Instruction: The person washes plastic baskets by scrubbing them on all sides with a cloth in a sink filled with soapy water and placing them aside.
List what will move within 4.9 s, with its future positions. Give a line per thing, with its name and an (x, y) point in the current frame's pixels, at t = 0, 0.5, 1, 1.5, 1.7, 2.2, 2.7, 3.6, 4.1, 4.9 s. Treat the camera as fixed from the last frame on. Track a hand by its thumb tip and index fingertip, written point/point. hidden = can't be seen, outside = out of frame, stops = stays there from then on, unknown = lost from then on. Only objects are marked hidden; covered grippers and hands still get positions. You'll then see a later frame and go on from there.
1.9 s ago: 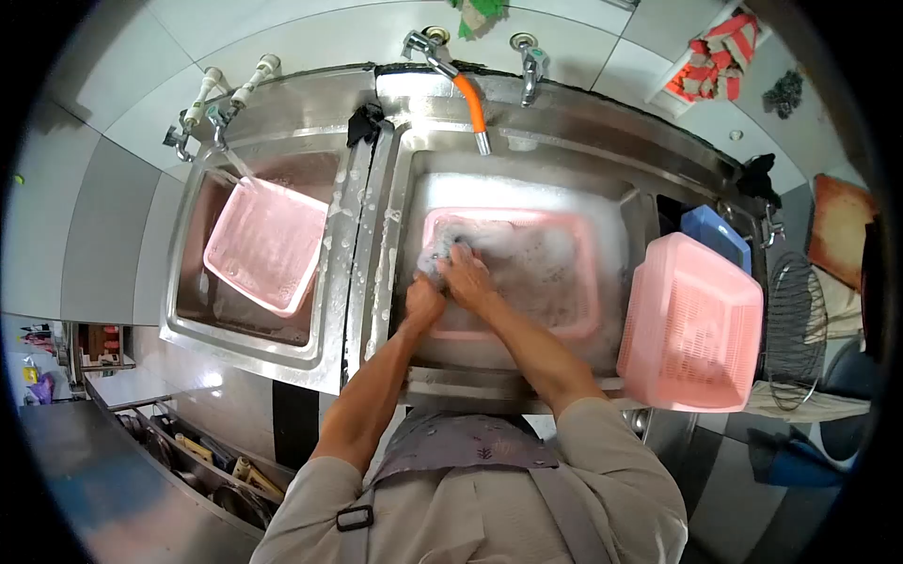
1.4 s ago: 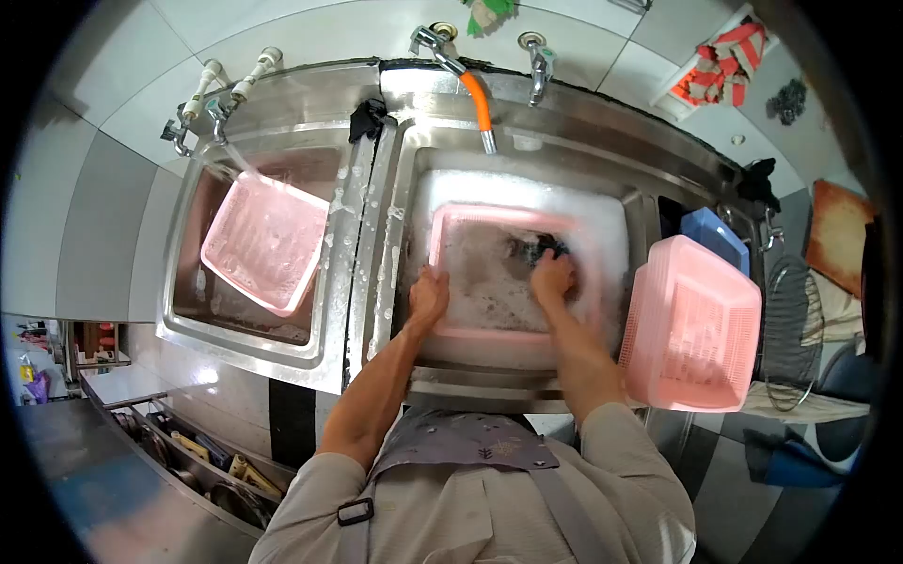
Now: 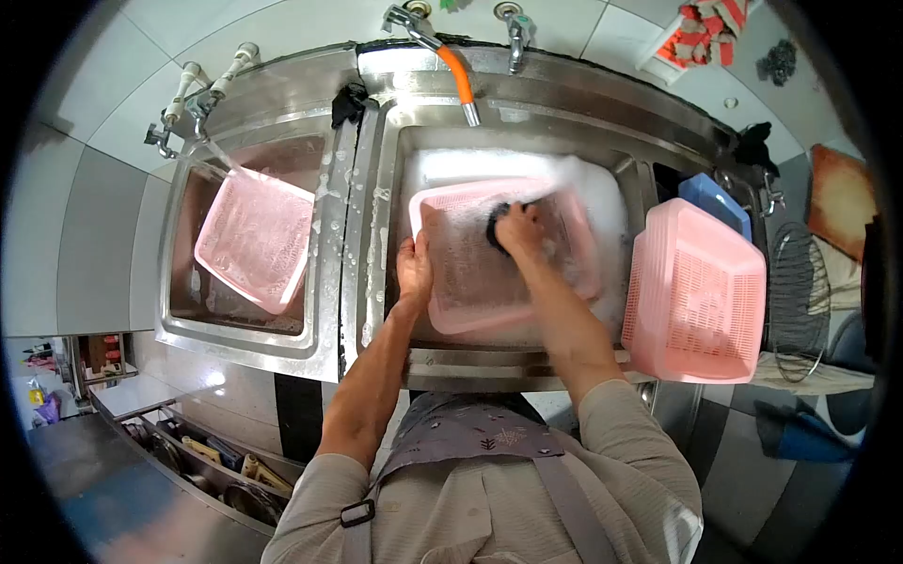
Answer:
dark scrubbing cloth: (501, 227) (446, 278) (550, 182) (543, 272) (495, 287) (546, 232) (455, 259) (444, 289) (556, 279) (568, 277)
left hand: (420, 231)/(423, 240) (415, 229)/(413, 236) (421, 232)/(414, 238) (425, 228)/(421, 239) (429, 232)/(423, 246) (425, 231)/(422, 244) (431, 228)/(431, 242) (424, 220)/(425, 235) (450, 217)/(431, 231) (419, 243)/(405, 229)
right hand: (504, 218)/(517, 207) (458, 293)/(455, 272) (576, 178)/(581, 166) (529, 306)/(534, 302) (439, 287)/(436, 262) (533, 250)/(536, 228) (441, 265)/(442, 250) (446, 282)/(448, 269) (571, 265)/(598, 245) (589, 254)/(601, 247)

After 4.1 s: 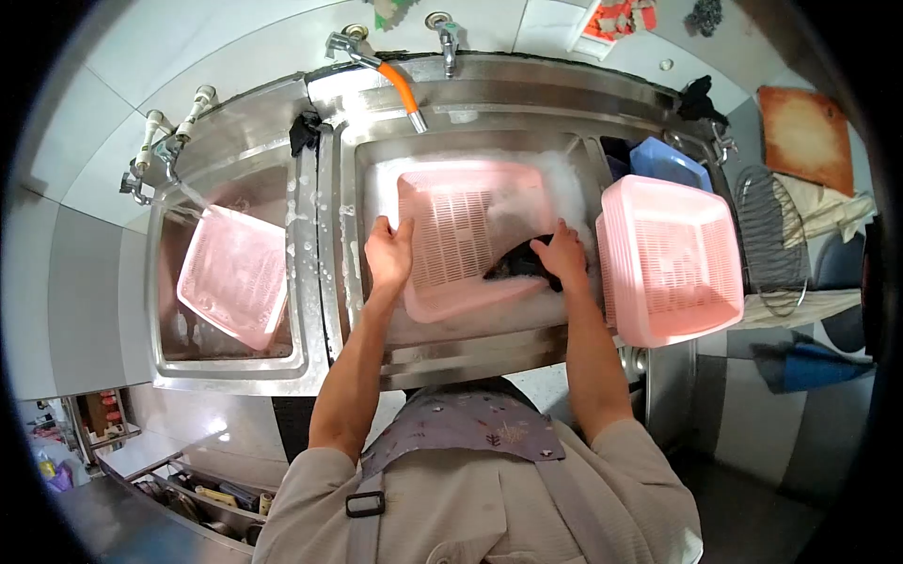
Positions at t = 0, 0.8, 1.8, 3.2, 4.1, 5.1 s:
pink plastic basket: (477, 240) (465, 236) (479, 243) (450, 202) (429, 150) (471, 153)
dark scrubbing cloth: (525, 262) (536, 258) (532, 256) (491, 272) (510, 293) (526, 278)
left hand: (412, 219)/(398, 236) (390, 253)/(375, 243) (411, 251)/(387, 245) (443, 279)/(433, 276) (422, 262)/(415, 259) (430, 223)/(444, 220)
right hand: (537, 247)/(559, 223) (552, 232)/(562, 224) (554, 235)/(561, 232) (514, 218)/(499, 197) (554, 242)/(564, 237) (559, 246)/(561, 234)

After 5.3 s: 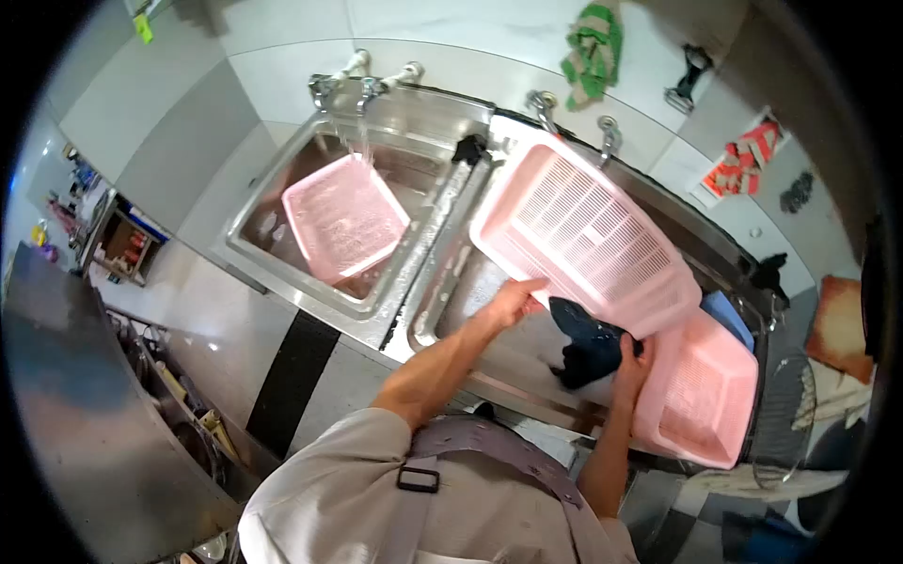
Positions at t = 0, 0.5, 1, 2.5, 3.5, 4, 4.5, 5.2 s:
pink plastic basket: (583, 235) (561, 221) (550, 211) (343, 208) (348, 219) stops
dark scrubbing cloth: (590, 345) (566, 333) (553, 322) (535, 348) (533, 346) (533, 347) (537, 348) (560, 328)
left hand: (544, 278)/(547, 276) (519, 267)/(520, 266) (510, 260)/(511, 258) (302, 224)/(285, 219) (312, 84)/(319, 81) (382, 85)/(375, 83) (376, 81)/(377, 61) (518, 365)/(516, 346)
right hand: (624, 332)/(632, 319) (604, 324)/(609, 313) (585, 311)/(597, 298) (538, 326)/(542, 323) (540, 326)/(544, 323) (539, 329)/(545, 325) (537, 329)/(544, 326) (558, 333)/(571, 316)

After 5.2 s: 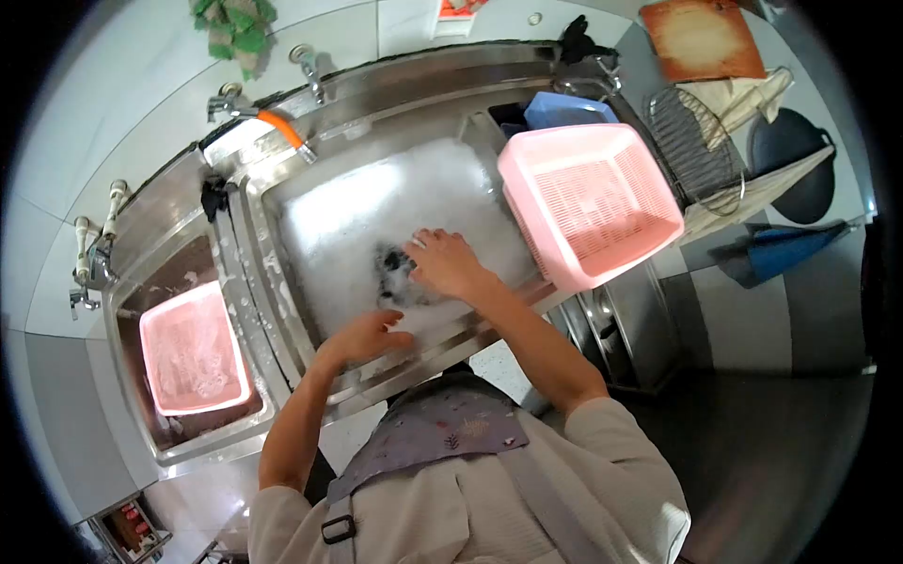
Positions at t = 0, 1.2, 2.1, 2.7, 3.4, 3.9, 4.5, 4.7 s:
pink plastic basket: (593, 202) (629, 174) (374, 215) (325, 219) (376, 230) (381, 234) (406, 243) (411, 237)
dark scrubbing cloth: (398, 271) (398, 271) (398, 271) (398, 271) (442, 285) (424, 226) (444, 266) (373, 284)
left hand: (411, 338)/(397, 317) (588, 198)/(561, 175) (318, 275)/(306, 272) (289, 273)/(281, 269) (331, 287)/(317, 286) (337, 296)/(331, 296) (330, 268)/(339, 277) (335, 271)/(340, 280)
right hand: (417, 275)/(414, 249) (699, 171)/(704, 169) (460, 190)/(463, 179) (421, 298)/(414, 275) (487, 262)/(491, 259) (451, 174)/(451, 175) (406, 279)/(415, 277) (342, 281)/(338, 266)

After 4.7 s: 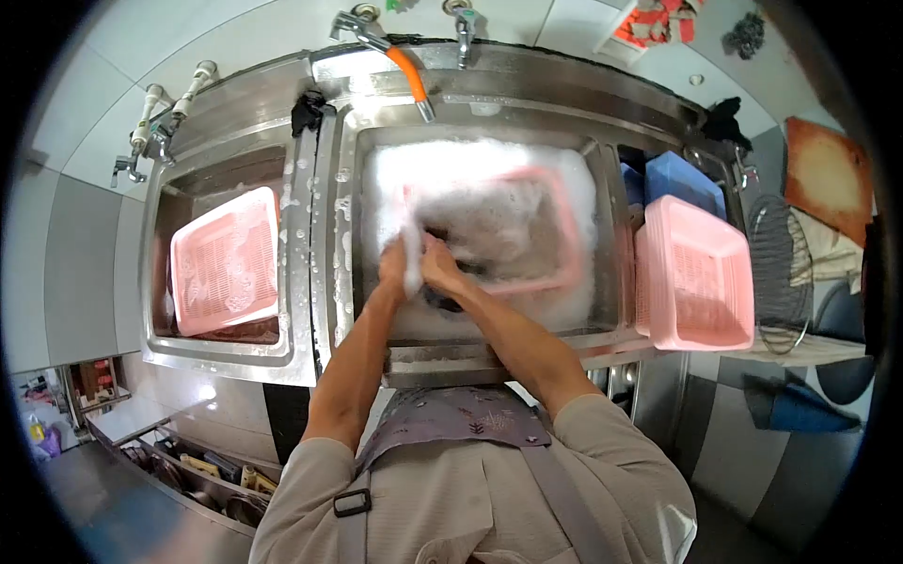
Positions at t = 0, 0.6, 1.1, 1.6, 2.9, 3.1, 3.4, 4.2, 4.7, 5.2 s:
pink plastic basket: (491, 234) (486, 239) (492, 237) (483, 242) (479, 252) (493, 252) (486, 264) (489, 242) (476, 237) (490, 204)
dark scrubbing cloth: (446, 282) (530, 275) (412, 180) (530, 199) (503, 276) (458, 273) (461, 198) (518, 257) (493, 263) (530, 262)
left hand: (403, 235)/(404, 245) (403, 232)/(408, 237) (403, 233)/(407, 238) (397, 231)/(403, 244) (416, 249)/(410, 243) (422, 255)/(415, 247) (412, 264)/(414, 250) (419, 246)/(429, 241) (397, 237)/(403, 233) (397, 246)/(401, 236)
right hand: (409, 253)/(410, 235) (530, 266)/(530, 255) (399, 217)/(387, 201) (537, 204)/(544, 184) (512, 254)/(517, 245) (453, 243)/(449, 231) (481, 177)/(467, 157) (477, 258)/(487, 249) (509, 274)/(508, 261) (543, 278)/(546, 260)

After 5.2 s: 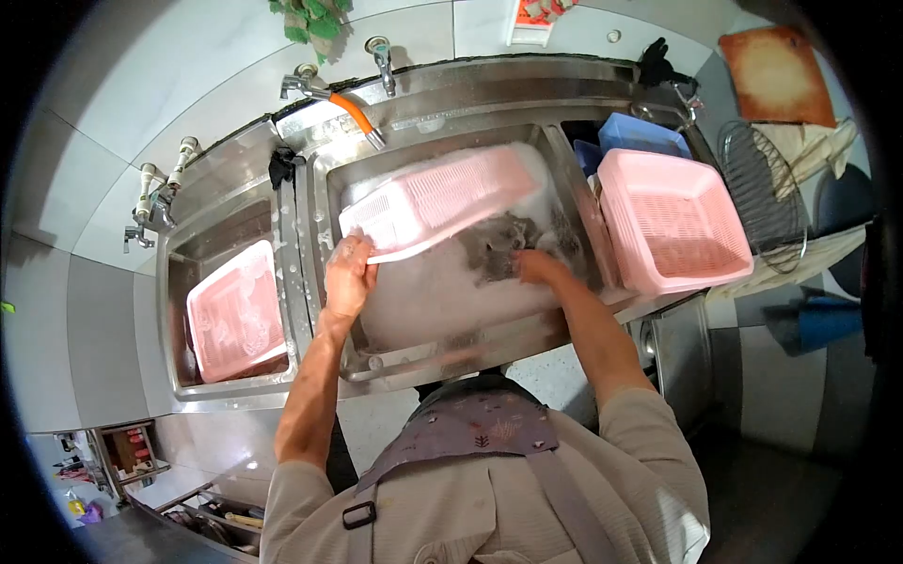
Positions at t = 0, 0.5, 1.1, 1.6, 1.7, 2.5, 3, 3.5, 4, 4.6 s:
pink plastic basket: (440, 202) (455, 225) (452, 221) (432, 243) (428, 243) (434, 258) (425, 252) (442, 261) (443, 263) (433, 248)
dark scrubbing cloth: (502, 250) (527, 274) (472, 244) (528, 261) (520, 260) (499, 214) (516, 218) (459, 198) (513, 222) (483, 181)
left hand: (369, 256)/(370, 247) (367, 252)/(358, 238) (383, 241)/(397, 234) (356, 250)/(368, 253) (356, 253)/(365, 260) (367, 259)/(378, 267) (344, 252)/(355, 260) (375, 235)/(383, 249) (360, 254)/(373, 265) (360, 245)/(369, 253)
right hand: (527, 267)/(527, 250) (547, 277)/(534, 255) (472, 273)/(463, 261) (535, 254)/(537, 238) (527, 233)/(533, 225) (510, 195)/(508, 186) (509, 180)/(512, 175) (393, 191)/(388, 176) (503, 200)/(504, 200) (469, 148)/(479, 140)

